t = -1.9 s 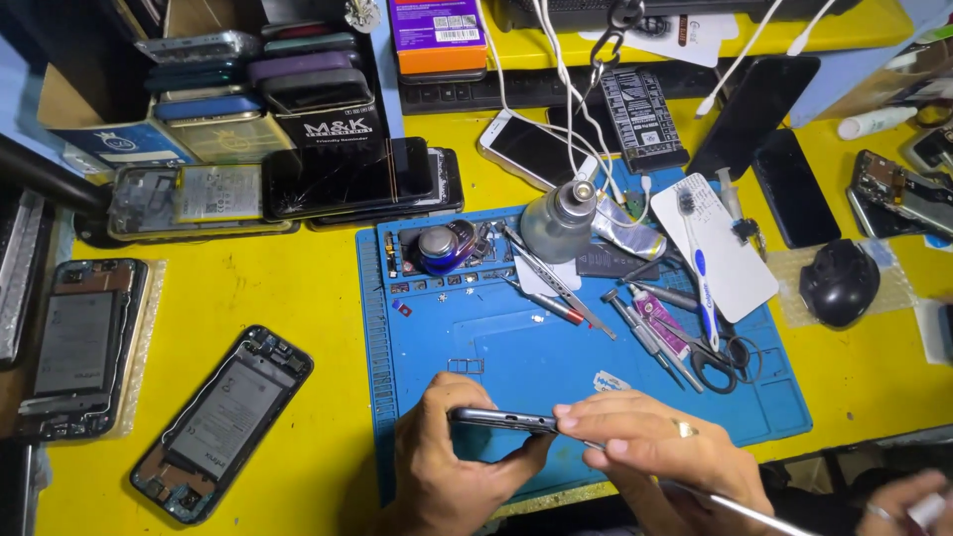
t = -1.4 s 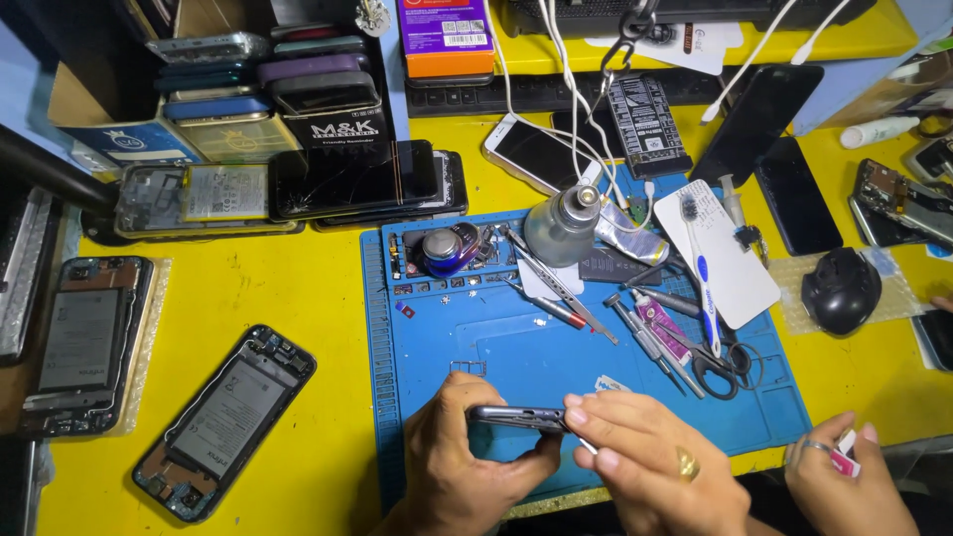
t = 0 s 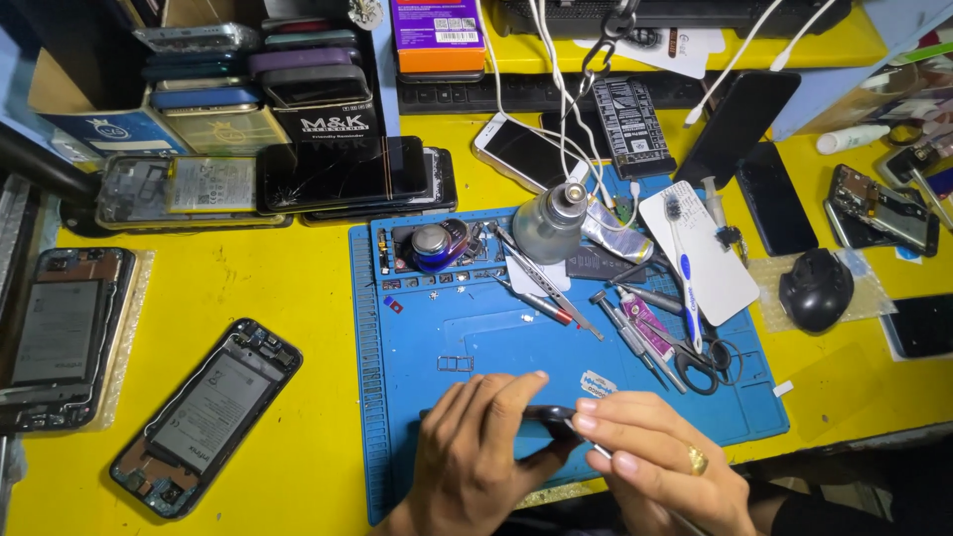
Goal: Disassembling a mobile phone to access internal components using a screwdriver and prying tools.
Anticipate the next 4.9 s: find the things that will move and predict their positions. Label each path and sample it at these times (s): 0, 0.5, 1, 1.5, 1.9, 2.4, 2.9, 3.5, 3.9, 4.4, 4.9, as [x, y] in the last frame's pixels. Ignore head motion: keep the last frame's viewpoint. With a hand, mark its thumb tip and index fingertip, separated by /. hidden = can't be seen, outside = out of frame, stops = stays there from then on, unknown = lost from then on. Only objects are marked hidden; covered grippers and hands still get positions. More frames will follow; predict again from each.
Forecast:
smartphone body with battery: [539, 417] [503, 423] [499, 424] [501, 419] [499, 421] [477, 418] [472, 423] [485, 436] [487, 443] [485, 459] [481, 454]
black phone back cover: [539, 412] [503, 420] [499, 421] [501, 416] [499, 419] [477, 414] [472, 419] [485, 432] [487, 439] [482, 455] [478, 450]
long thin metal prying tool: [648, 488] [724, 480] [691, 455] [656, 497] [648, 499] [648, 461] [646, 441] [617, 513] [630, 473] [639, 495] [628, 502]
left hand: [577, 432]/[539, 377] [501, 406]/[512, 390] [488, 405]/[496, 399] [491, 404]/[485, 425] [492, 405]/[487, 425] [427, 437]/[423, 422] [457, 447]/[448, 417] [495, 457]/[477, 431] [509, 451]/[482, 435] [509, 455]/[499, 436] [524, 465]/[499, 434]
right hand: [590, 462]/[613, 455] [611, 461]/[630, 448] [582, 449]/[598, 439] [565, 453]/[575, 439] [554, 448]/[569, 441] [568, 431]/[574, 424] [563, 442]/[576, 428] [542, 465]/[551, 460] [545, 462]/[562, 450] [516, 489]/[533, 477] [510, 488]/[522, 477]

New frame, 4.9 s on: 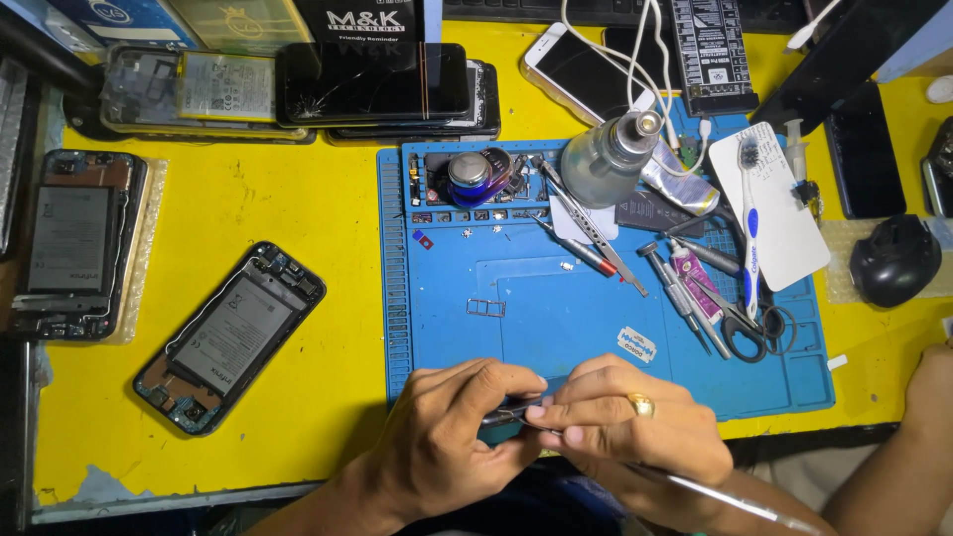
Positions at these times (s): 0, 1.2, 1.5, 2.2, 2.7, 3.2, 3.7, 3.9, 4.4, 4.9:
smartphone body with battery: [515, 411] [519, 398] [514, 396] [506, 362] [517, 367] [516, 332] [516, 326] [550, 346] [630, 230] [566, 233]
black phone back cover: [512, 406] [513, 396] [507, 394] [504, 345] [526, 352] [492, 318] [492, 335] [471, 326] [453, 382] [452, 390]
long thin metal prying tool: [685, 482] [605, 485] [600, 488] [649, 283] [615, 268] stops
left hand: [560, 426]/[534, 391] [533, 406]/[536, 351] [533, 401]/[531, 345] [494, 362]/[474, 314] [510, 353]/[503, 299] [507, 398]/[502, 256] [500, 401]/[494, 228] [480, 379]/[458, 209] [450, 442]/[398, 307] [418, 416]/[403, 337]
right hand: [546, 450]/[562, 441] [525, 447]/[542, 439] [515, 442]/[529, 431] [691, 329]/[697, 310] [554, 417]/[561, 310] [512, 410]/[540, 303] [528, 413]/[536, 312] [570, 417]/[542, 322] [695, 250]/[608, 216] [621, 233]/[546, 232]

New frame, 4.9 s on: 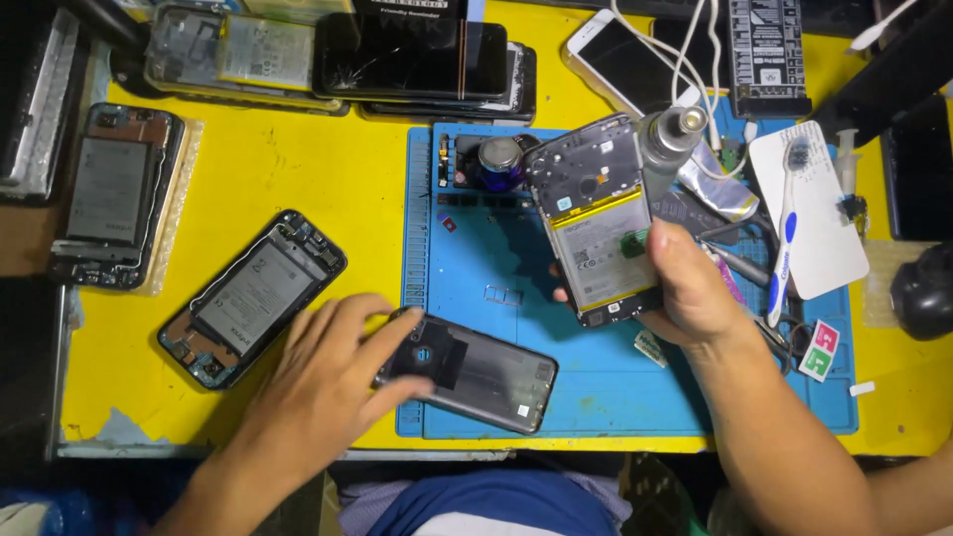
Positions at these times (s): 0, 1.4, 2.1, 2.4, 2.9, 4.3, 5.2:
smartphone body with battery: [599, 223] [607, 222] [544, 283] [517, 257] [497, 314] [463, 304] [477, 321]
black phone back cover: [468, 371] [433, 291] [358, 169] [352, 160] stops
silver precision screwdriver: [703, 299] [703, 299] [703, 299] [703, 299] [683, 275] [569, 263] [547, 262]
small SIM card tray: [503, 296] [503, 296] [503, 296] [503, 296] [503, 296] [503, 296] [411, 212]
left hand: [431, 394]/[422, 314] [416, 331]/[453, 263] [387, 226]/[392, 170] [488, 265]/[495, 236] [495, 292]/[515, 278] [456, 248]/[486, 249] [458, 238]/[464, 224]
right hand: [658, 227]/[577, 220] [698, 200]/[584, 195] [572, 273]/[557, 287] [553, 287]/[523, 260] [675, 287]/[694, 277] [571, 286]/[582, 225] [555, 291]/[554, 234]

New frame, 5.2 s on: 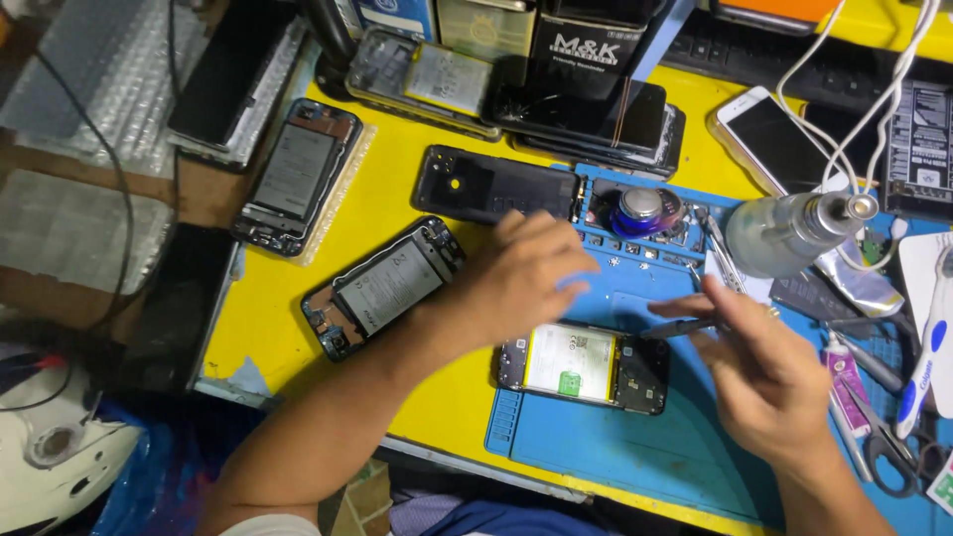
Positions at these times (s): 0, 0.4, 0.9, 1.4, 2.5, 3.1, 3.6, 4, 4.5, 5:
smartphone body with battery: [582, 368] [582, 368] [582, 368] [582, 368] [595, 372] [595, 364] [570, 383] [596, 376] [588, 387] [581, 382]
black phone back cover: [496, 189] [502, 195] [475, 186] [470, 180] stops
silver precision screwdriver: [682, 326] [682, 347] [707, 344] [685, 346] [730, 329] [720, 324] hidden hidden hidden hidden
left hand: [581, 283]/[589, 271] [494, 235]/[525, 166] [470, 223]/[491, 160] [503, 224]/[526, 210] [618, 325]/[609, 344] [640, 339]/[634, 335] [590, 375]/[621, 339] [599, 339]/[602, 324] [576, 252]/[583, 243] [582, 344]/[591, 332]
right hand: [678, 356]/[698, 301] [683, 372]/[702, 334] [712, 354]/[716, 314] [707, 358]/[714, 332] [731, 329]/[755, 290] [725, 325]/[741, 291] [664, 373]/[693, 327] [709, 335]/[706, 322] [683, 346]/[695, 320] [732, 362]/[709, 333]

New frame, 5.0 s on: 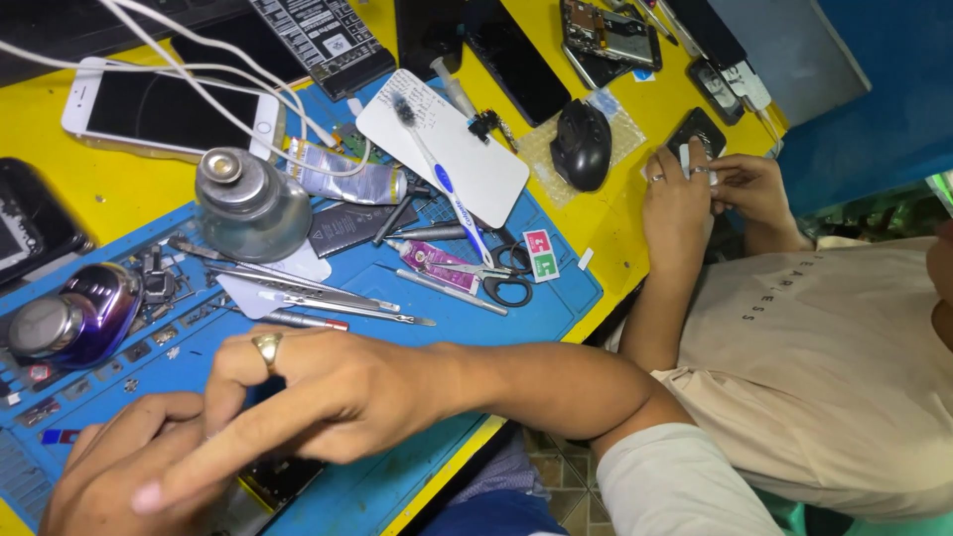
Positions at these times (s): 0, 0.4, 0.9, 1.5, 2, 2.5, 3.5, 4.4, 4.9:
smartphone body with battery: [261, 491] [207, 533] [180, 533] outside [202, 535] [220, 517] [190, 535] [191, 528] [155, 529]
silver precision screwdriver: hidden hidden [224, 379] [234, 383] [290, 340] [324, 314] [231, 409] [253, 318] [226, 413]
left hand: [224, 461]/[234, 427] [242, 448]/[242, 433] [239, 417]/[235, 411] [221, 416]/[196, 429] [254, 408]/[260, 414] [269, 389]/[281, 383] [250, 408]/[241, 436] [223, 399]/[244, 429] outside
right hand: [238, 450]/[167, 469] [229, 446]/[153, 454] [240, 365]/[180, 338] [251, 357]/[197, 327] [306, 338]/[233, 325] [367, 322]/[307, 277] [262, 397]/[228, 387] [281, 305]/[238, 253] [257, 410]/[186, 370]

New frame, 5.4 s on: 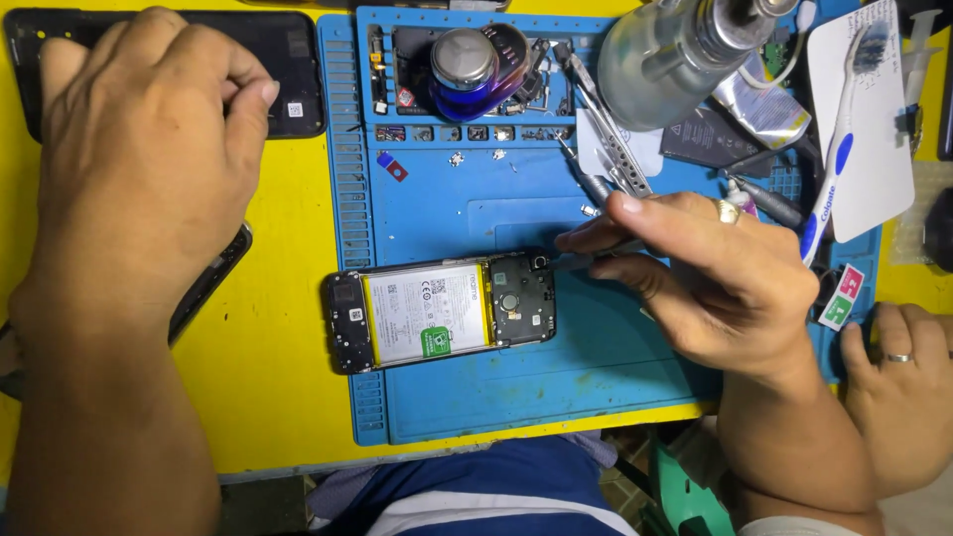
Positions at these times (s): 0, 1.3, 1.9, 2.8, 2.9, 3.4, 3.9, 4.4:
smartphone body with battery: [441, 310] [438, 316] [445, 321] [443, 329] [443, 330] [442, 330] [441, 333] [448, 326]
silver precision screwdriver: [596, 255] [587, 274] [568, 280] [552, 310] [549, 326] [542, 310] [535, 303] [523, 316]
left hand: [263, 87]/[257, 85] [494, 235]/[450, 234] [440, 247]/[476, 266] [489, 294]/[467, 278] [489, 295]/[472, 278] [496, 285]/[469, 276] [481, 286]/[465, 278] [474, 305]/[467, 280]
right hand: [595, 260]/[624, 199] [577, 358]/[594, 244] [634, 292]/[619, 281] [607, 312]/[585, 289] [542, 364]/[560, 346] [572, 331]/[569, 281] [576, 352]/[578, 257] [531, 391]/[548, 307]

